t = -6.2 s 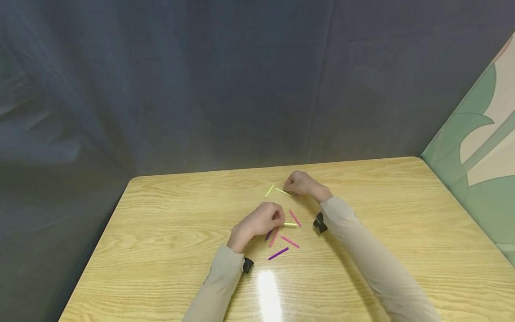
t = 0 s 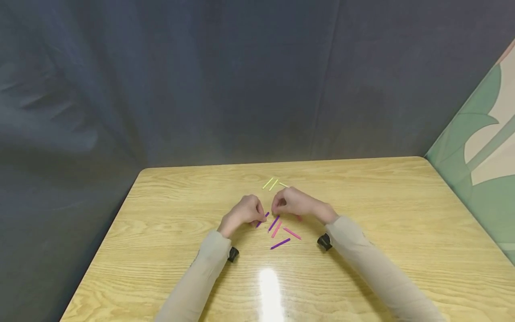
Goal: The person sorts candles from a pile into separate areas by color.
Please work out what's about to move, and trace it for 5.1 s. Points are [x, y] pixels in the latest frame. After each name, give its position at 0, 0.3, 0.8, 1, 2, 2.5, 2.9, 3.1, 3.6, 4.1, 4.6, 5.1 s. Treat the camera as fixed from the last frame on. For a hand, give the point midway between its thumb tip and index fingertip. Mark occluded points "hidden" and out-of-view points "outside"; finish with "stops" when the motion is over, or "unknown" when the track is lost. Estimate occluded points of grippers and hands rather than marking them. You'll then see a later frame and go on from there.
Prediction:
purple candle: [262, 220] [263, 219] [262, 217] [262, 217] [256, 212] [253, 210] [249, 207] [245, 206] [237, 204] stops
purple candle: [274, 224] [274, 224] [274, 224] [274, 225] [273, 227] [271, 226] [270, 225] [270, 226] [269, 225] [269, 216] [269, 213] [267, 209]
left hand: [270, 220] [270, 220] [268, 219] [268, 218] [261, 214] [258, 213] [254, 210] [251, 208] [243, 206] stops
right hand: [279, 211] [278, 213] [277, 219] [278, 219] [279, 223] [278, 222] [279, 222] [279, 222] [277, 221] [278, 215] [279, 211] [277, 208]

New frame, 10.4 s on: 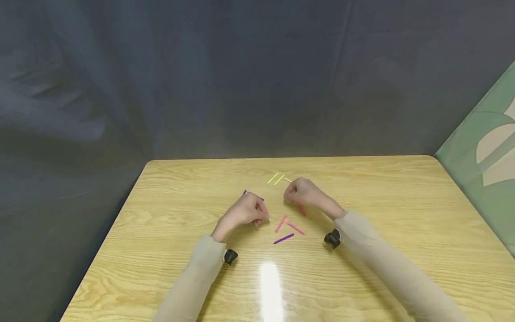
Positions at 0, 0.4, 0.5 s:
left hand: [272, 219] [281, 230] [282, 232]

